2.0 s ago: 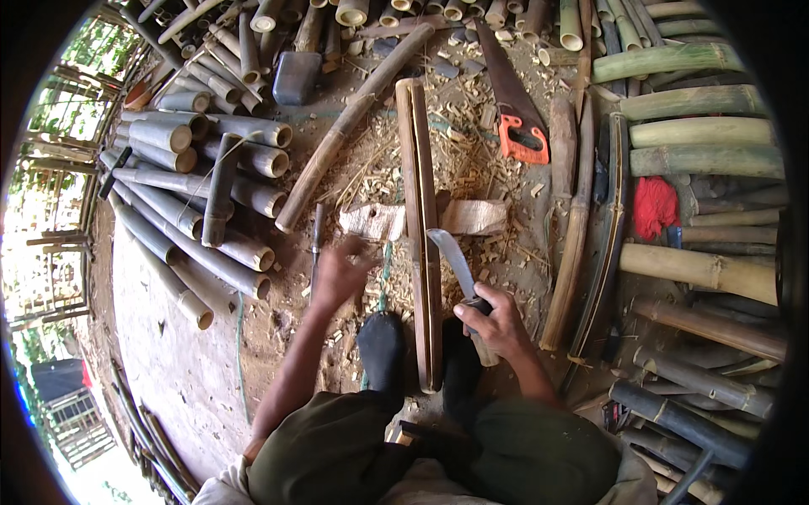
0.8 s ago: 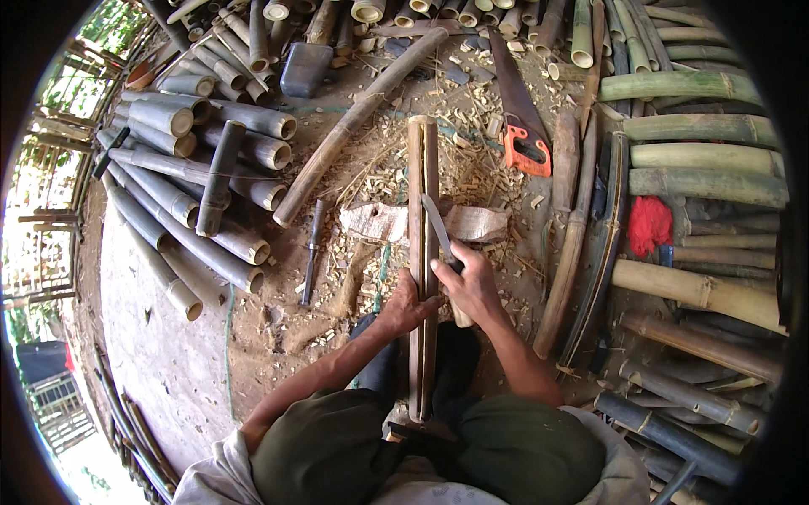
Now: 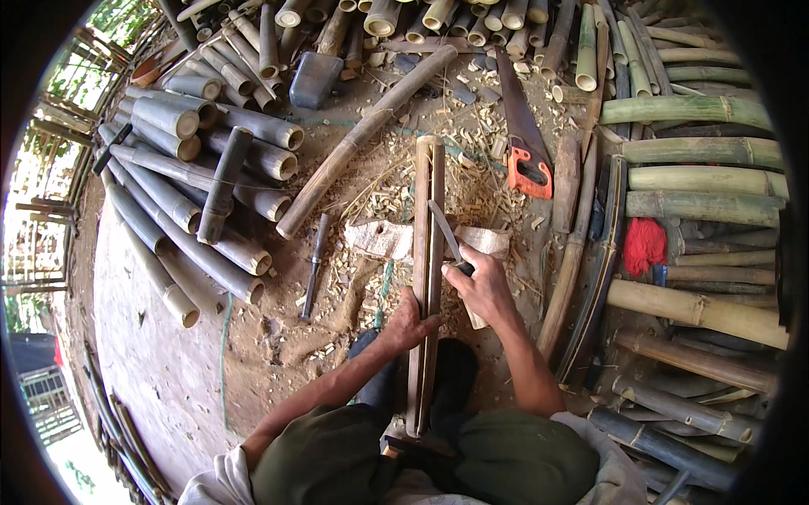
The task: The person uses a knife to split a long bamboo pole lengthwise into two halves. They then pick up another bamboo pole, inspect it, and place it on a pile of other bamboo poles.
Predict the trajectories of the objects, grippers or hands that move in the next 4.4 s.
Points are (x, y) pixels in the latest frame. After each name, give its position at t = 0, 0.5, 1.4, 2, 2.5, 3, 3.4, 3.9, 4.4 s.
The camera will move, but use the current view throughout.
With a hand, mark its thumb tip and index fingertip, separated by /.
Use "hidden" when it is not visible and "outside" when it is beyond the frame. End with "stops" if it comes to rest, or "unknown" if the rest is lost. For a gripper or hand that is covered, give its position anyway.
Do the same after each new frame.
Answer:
curved knife with a wooden handle: (460, 261) (450, 202) (457, 230) (449, 198) (467, 299) (457, 320) (479, 234) (457, 298) (447, 263)
left hand: (443, 322)/(414, 301) (440, 319)/(410, 300) (443, 320)/(412, 298) (444, 320)/(414, 296) (441, 316)/(416, 297) (441, 312)/(409, 294) (439, 316)/(411, 298) (439, 312)/(409, 298) (427, 310)/(405, 297)
right hand: (446, 266)/(458, 256) (436, 199)/(451, 191) (441, 235)/(452, 221) (436, 193)/(445, 189) (459, 294)/(457, 293) (452, 312)/(445, 310) (477, 220)/(473, 223) (450, 290)/(448, 290) (441, 252)/(439, 251)

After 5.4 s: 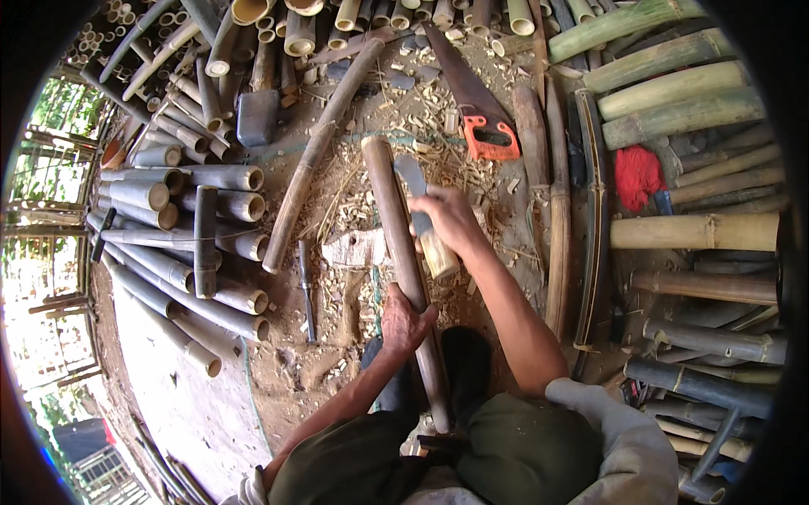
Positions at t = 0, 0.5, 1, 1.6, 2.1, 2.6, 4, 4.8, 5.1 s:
brown bamboo pole with a lengthwise slit: (408, 275) (408, 280) (410, 279) (408, 278) (409, 263) (410, 262) (406, 263) (407, 257) (405, 256)
curved knife with a wooden handle: (423, 217) (416, 215) (421, 199) (433, 225) (455, 329) (462, 335) (432, 281) (463, 335) (459, 340)
left hand: (434, 309)/(403, 297) (434, 309)/(416, 281) (434, 312)/(419, 286) (428, 317)/(407, 285) (430, 323)/(413, 300) (430, 322)/(414, 310) (433, 323)/(412, 317) (435, 303)/(410, 293) (436, 305)/(408, 304)
right hand: (410, 202)/(419, 215) (402, 205)/(417, 194) (405, 196)/(414, 179) (420, 220)/(419, 212) (444, 345)/(451, 335) (453, 347)/(461, 331) (420, 289)/(437, 284) (451, 342)/(450, 336) (449, 341)/(445, 337)

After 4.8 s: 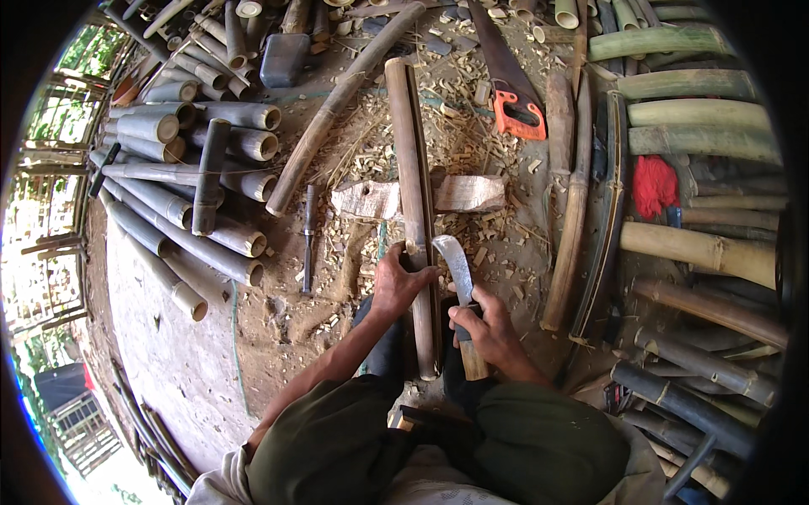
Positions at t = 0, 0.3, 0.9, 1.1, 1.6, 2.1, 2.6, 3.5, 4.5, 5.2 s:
curved knife with a wooden handle: (465, 304) (460, 308) (457, 292) (444, 241) (460, 267) (454, 308) (455, 290) (442, 205) (453, 298) (610, 286)
left hand: (439, 268)/(414, 254) (439, 271)/(410, 266) (436, 271)/(409, 270) (436, 269)/(408, 268) (431, 272)/(419, 256) (434, 296)/(417, 283) (438, 297)/(414, 285) (436, 295)/(421, 278) (442, 296)/(408, 278) (430, 255)/(416, 239)
right hand: (453, 309)/(451, 303) (451, 307)/(446, 303) (443, 290)/(442, 285) (433, 230)/(438, 224) (446, 278)/(445, 269) (442, 318)/(451, 297) (438, 292)/(443, 282) (427, 195)/(424, 187) (439, 290)/(443, 296) (613, 281)/(599, 257)

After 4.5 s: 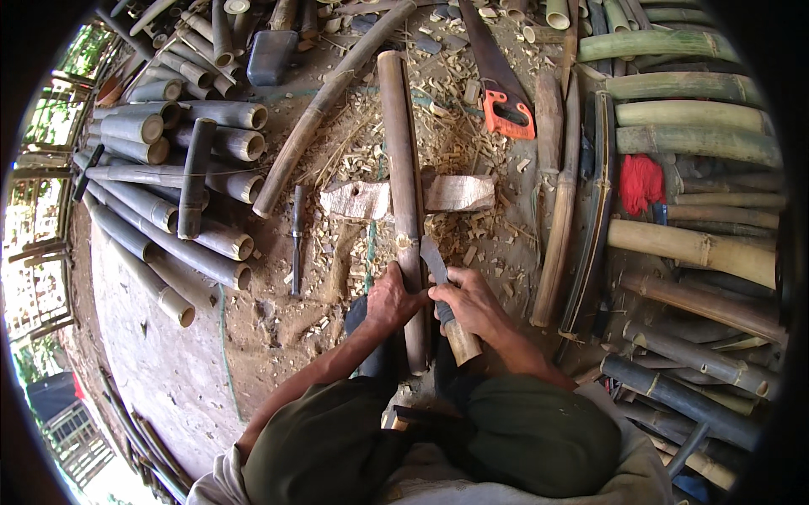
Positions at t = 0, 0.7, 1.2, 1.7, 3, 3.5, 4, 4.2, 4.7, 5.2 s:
brown bamboo pole with a lengthwise slit: (407, 212) (403, 207) (351, 118) hidden (304, 326) (292, 239) (258, 161) (246, 156) (226, 170) (165, 330)
curved knife with a wooden handle: (445, 297) (600, 283) (636, 340) (694, 426) hidden (503, 423) (419, 304) (418, 308) (433, 306) (495, 334)
left hand: (433, 294)/(397, 277) (420, 253)/(405, 238) (352, 204)/(341, 74) unknown
right hand: (431, 289)/(435, 295) (604, 278)/(589, 255) (649, 337)/(637, 308) (724, 426)/(716, 376) unknown

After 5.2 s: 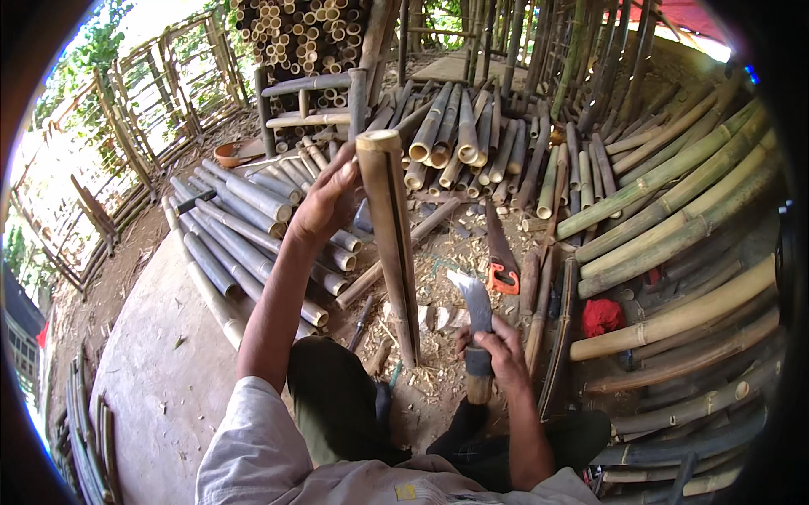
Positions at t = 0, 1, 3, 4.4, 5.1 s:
brown bamboo pole with a lengthwise slit: (396, 259) (432, 269) (395, 252) (423, 272) (423, 272)
curved knife with a wooden handle: (478, 336) (499, 250) (456, 404) (571, 364) (625, 385)
left hand: (359, 172)/(377, 142) (438, 167)/(444, 146) (351, 222)/(349, 183) (418, 304)/(431, 287) (330, 309)/(353, 330)
right hand: (479, 334)/(466, 319) (514, 275)/(501, 220) (451, 403)/(443, 394) (590, 343)/(571, 344) (632, 387)/(620, 374)

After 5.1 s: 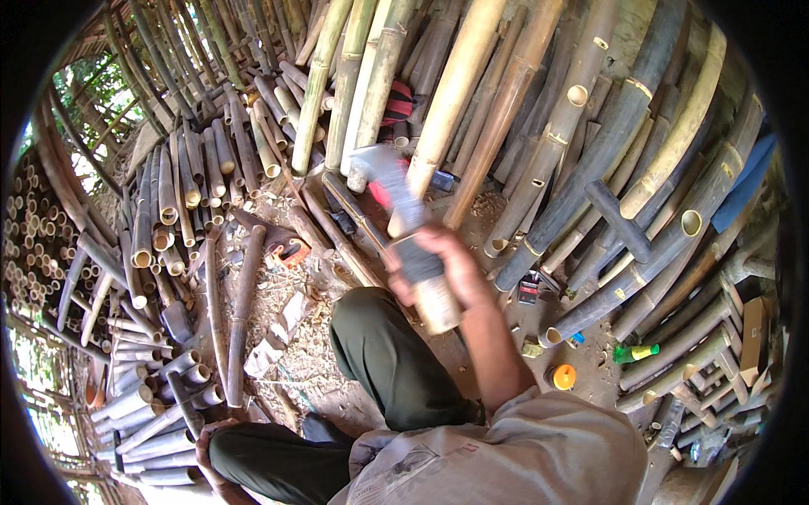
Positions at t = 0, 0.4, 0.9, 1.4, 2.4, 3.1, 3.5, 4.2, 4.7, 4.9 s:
curved knife with a wooden handle: (412, 240) (491, 295) (492, 307) hidden hidden hidden hidden hidden hidden hidden
tan bamboo pole: (345, 246) (345, 246) (345, 246) (345, 246) (377, 165) (457, 128) (465, 137) (532, 162) (470, 174) (500, 181)
dark bamboo pole with a lengthwise slit: (369, 227) (369, 227) (369, 227) (369, 227) (369, 227) (381, 233) (346, 230) (221, 281) (209, 321) (199, 336)
left hand: (200, 433)/(226, 426) (201, 437)/(226, 429) (205, 440)/(225, 428) (213, 450)/(223, 434) (216, 421)/(225, 411) (443, 294)/(414, 297) (390, 286)/(386, 285) (232, 265)/(247, 251) (209, 301)/(226, 285) (213, 300)/(223, 290)
right hand: (418, 234)/(397, 237) (486, 308)/(495, 288) (487, 320)/(500, 297) (439, 301)/(443, 284) (405, 254)/(403, 229) (486, 273)/(500, 247) (479, 288)/(494, 267) (470, 194)/(460, 162) (391, 212)/(400, 176) (382, 226)/(407, 185)

